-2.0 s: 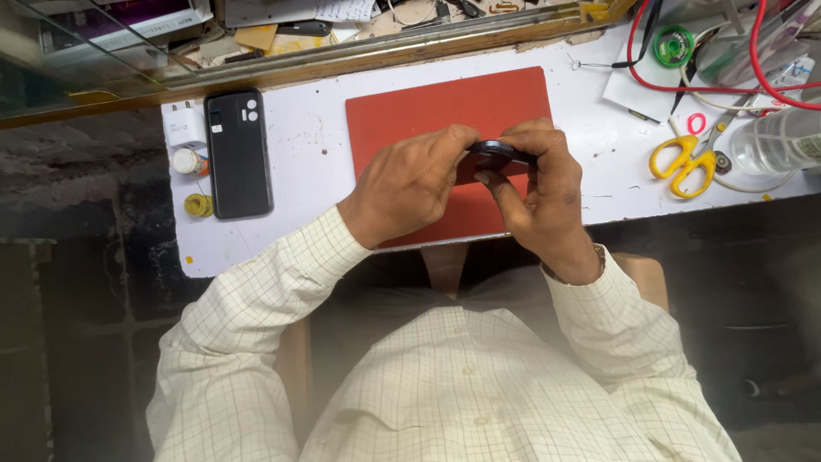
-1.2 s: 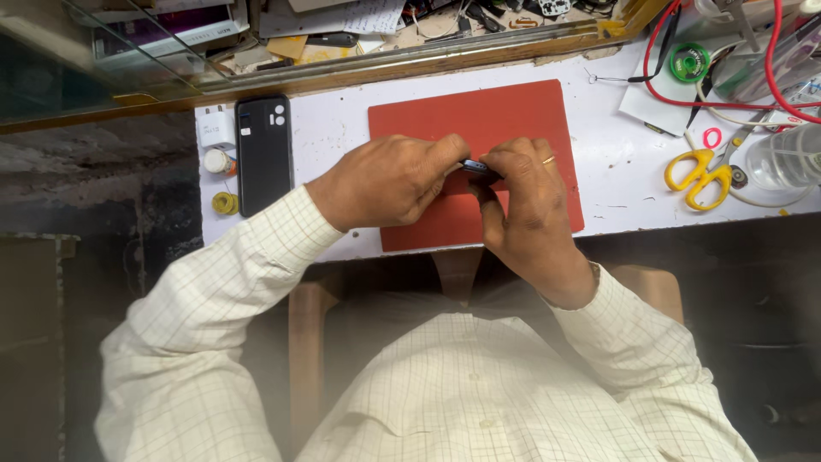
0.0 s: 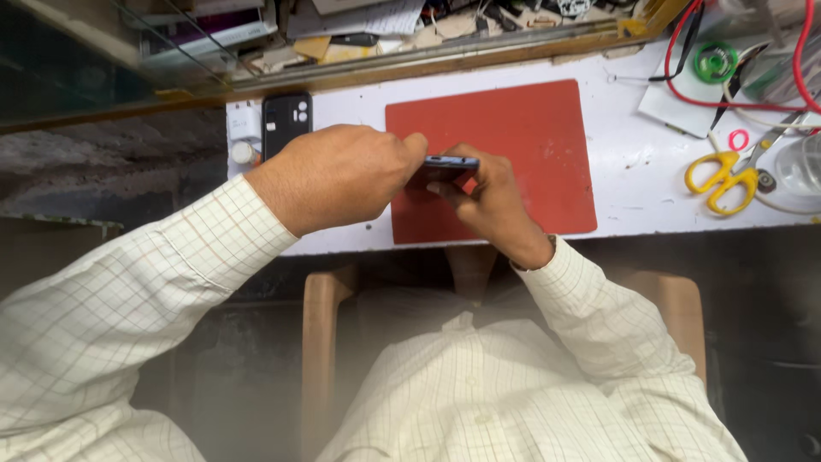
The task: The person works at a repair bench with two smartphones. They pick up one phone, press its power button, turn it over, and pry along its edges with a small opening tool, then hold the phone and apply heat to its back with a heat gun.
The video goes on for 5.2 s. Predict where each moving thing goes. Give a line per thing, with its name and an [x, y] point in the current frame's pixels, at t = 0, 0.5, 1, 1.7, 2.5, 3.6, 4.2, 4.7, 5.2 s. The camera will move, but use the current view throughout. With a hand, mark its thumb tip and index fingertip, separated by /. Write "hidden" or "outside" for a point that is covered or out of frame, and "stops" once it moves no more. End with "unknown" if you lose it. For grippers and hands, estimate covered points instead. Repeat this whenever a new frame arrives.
blue Vivo smartphone: [443, 168] [436, 167] [445, 165] [465, 144] [466, 142] [466, 140] [472, 136] [476, 130] [487, 132]
left hand: [389, 172]/[390, 166] [383, 162]/[385, 156] [406, 149]/[402, 131] [427, 112]/[413, 123] [459, 111]/[437, 123] [418, 108]/[426, 125] [440, 137]/[441, 113] [472, 133]/[454, 103] [506, 129]/[475, 107]
right hand: [431, 186]/[433, 174] [431, 183]/[429, 173] [440, 180]/[441, 164] [523, 163]/[525, 136] [487, 142]/[482, 138] [480, 139]/[483, 137] [480, 122]/[479, 124] [482, 116]/[482, 120] [493, 119]/[495, 120]

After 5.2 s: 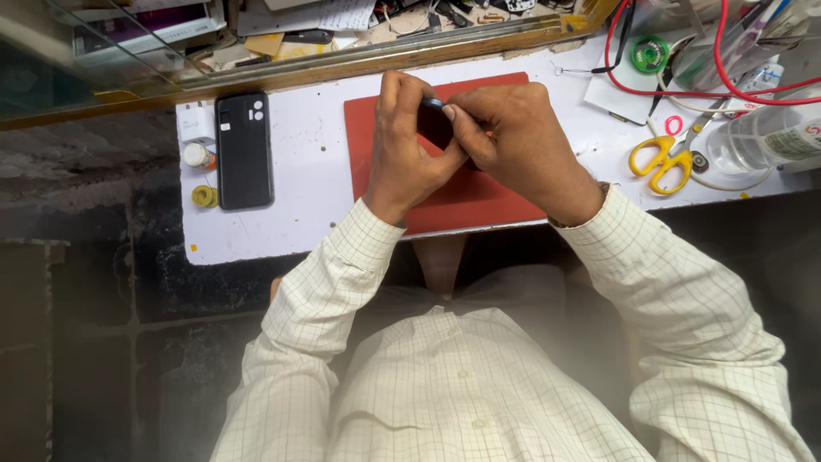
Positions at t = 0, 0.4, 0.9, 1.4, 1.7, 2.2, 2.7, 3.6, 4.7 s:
blue Vivo smartphone: [445, 126] [464, 135] [488, 137] [481, 128] [503, 113] [506, 114] [489, 118] [453, 143] [432, 129]
left hand: [464, 123]/[432, 101] [478, 138]/[449, 104] [507, 143]/[476, 83] [496, 134]/[457, 77] [486, 129]/[485, 96] [467, 120]/[485, 92] [466, 126]/[477, 97] [410, 122]/[404, 94] [383, 102]/[380, 68]
right hand: [450, 112]/[452, 113] [464, 110]/[477, 129] [479, 88]/[505, 107] [513, 133]/[500, 110] [522, 128]/[514, 105] [494, 146]/[509, 97] [473, 170]/[481, 108] [544, 122]/[459, 140] [471, 168]/[470, 133]

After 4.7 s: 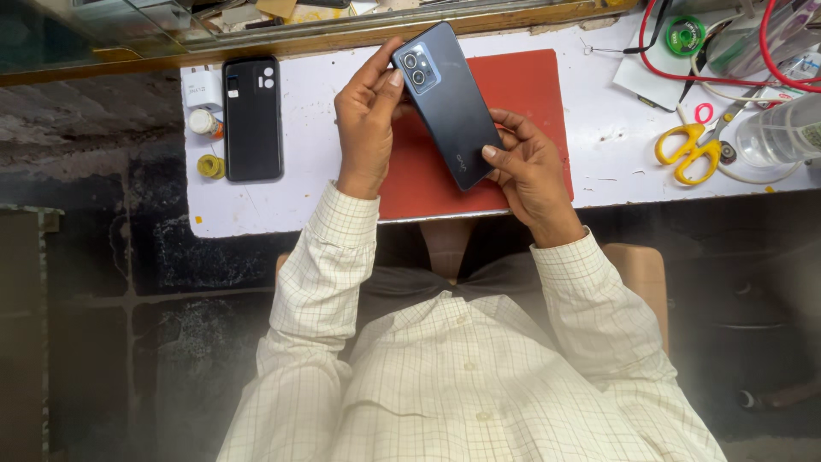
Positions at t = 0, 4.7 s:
blue Vivo smartphone: [449, 107] [410, 129]
left hand: [400, 75]/[398, 39] [372, 138]/[363, 106]

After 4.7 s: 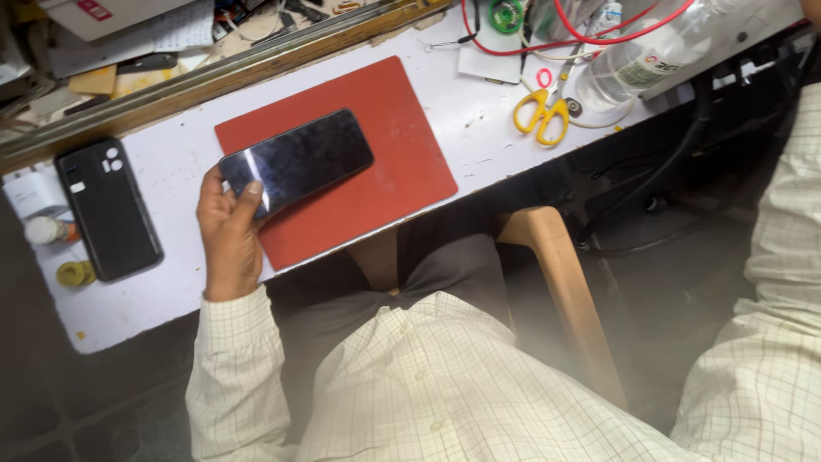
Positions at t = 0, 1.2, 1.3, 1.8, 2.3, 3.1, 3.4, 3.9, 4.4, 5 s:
blue Vivo smartphone: [296, 163] [327, 155] [328, 157] [325, 151] [330, 153] [337, 160] [348, 159] [352, 154] [352, 159] [343, 169]
left hand: [259, 184]/[239, 155] [282, 172]/[270, 151] [284, 174]/[273, 155] [292, 175]/[281, 154] [296, 177]/[284, 152] [315, 182]/[303, 175] [341, 158]/[326, 170] [341, 155]/[335, 157] [346, 159]/[338, 164] [360, 158]/[353, 164]

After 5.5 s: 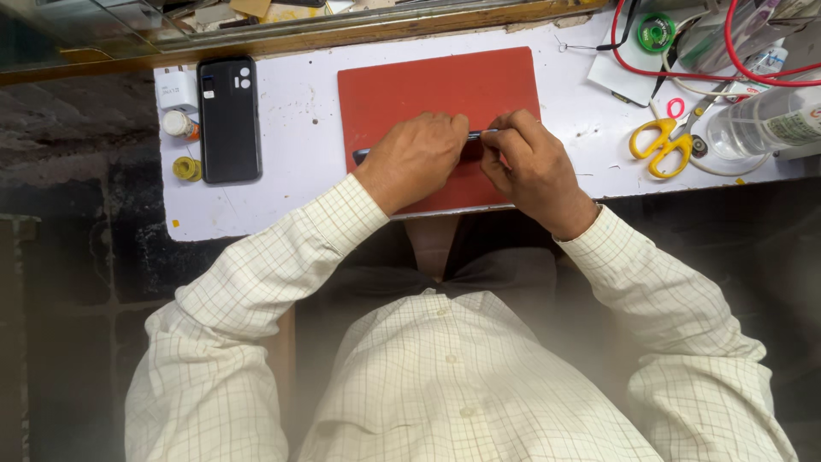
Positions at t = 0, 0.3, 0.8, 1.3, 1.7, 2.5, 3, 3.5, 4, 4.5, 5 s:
blue Vivo smartphone: [434, 145] [432, 151] [438, 159] [435, 158] [438, 157] [441, 149] [463, 117] [424, 171] [429, 177] [434, 180] [449, 171]
small thin metal opening tool: hidden hidden hidden hidden hidden [587, 106] [584, 106] [582, 105] [577, 147] [573, 191] [545, 162]
left hand: [453, 137]/[443, 143] [452, 146]/[446, 149] [472, 155]/[468, 146] [472, 148]/[456, 146] [475, 143]/[458, 142] [466, 145]/[450, 136] [460, 130]/[461, 117] [437, 202]/[450, 191] [413, 221]/[384, 115] [411, 221]/[396, 124] [435, 213]/[404, 125]
right hand: [487, 148]/[489, 138] [489, 154]/[491, 142] [494, 160]/[498, 151] [499, 152]/[500, 142] [505, 159]/[506, 148] [587, 108]/[594, 110] [557, 112]/[571, 91] [578, 118]/[589, 103] [579, 151]/[581, 136] [569, 208]/[578, 195] [553, 172]/[557, 162]

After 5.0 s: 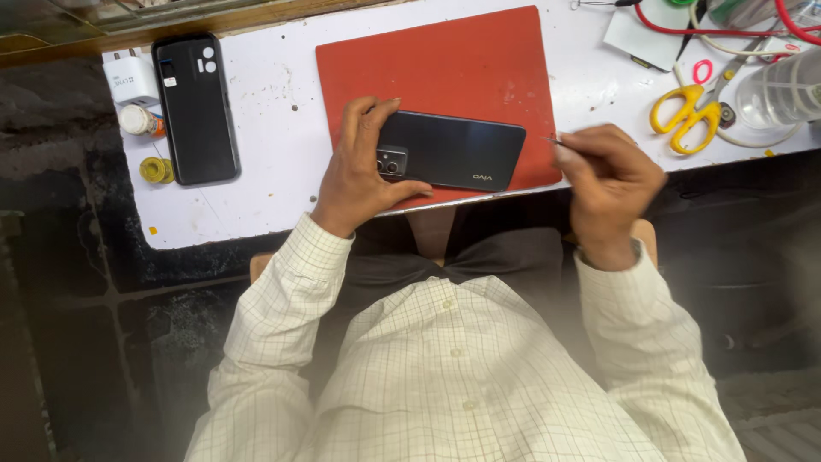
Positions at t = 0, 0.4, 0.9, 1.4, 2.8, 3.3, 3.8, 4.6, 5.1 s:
small thin metal opening tool: [553, 139] [457, 125] [448, 123] [450, 125] [494, 97] [509, 120] [519, 111] [511, 114] [512, 115]
left hand: [434, 197]/[395, 103] [441, 202]/[400, 108] [445, 207]/[407, 111] [442, 203]/[410, 118] [443, 199]/[402, 110] [437, 187]/[397, 112] stops
right hand: [562, 150]/[566, 139] [469, 127]/[470, 121] [460, 125]/[459, 122] [460, 132]/[456, 122] [506, 98]/[505, 92] [521, 119]/[524, 115] [528, 111]/[529, 110] [522, 115]/[520, 109] [523, 114]/[521, 109]

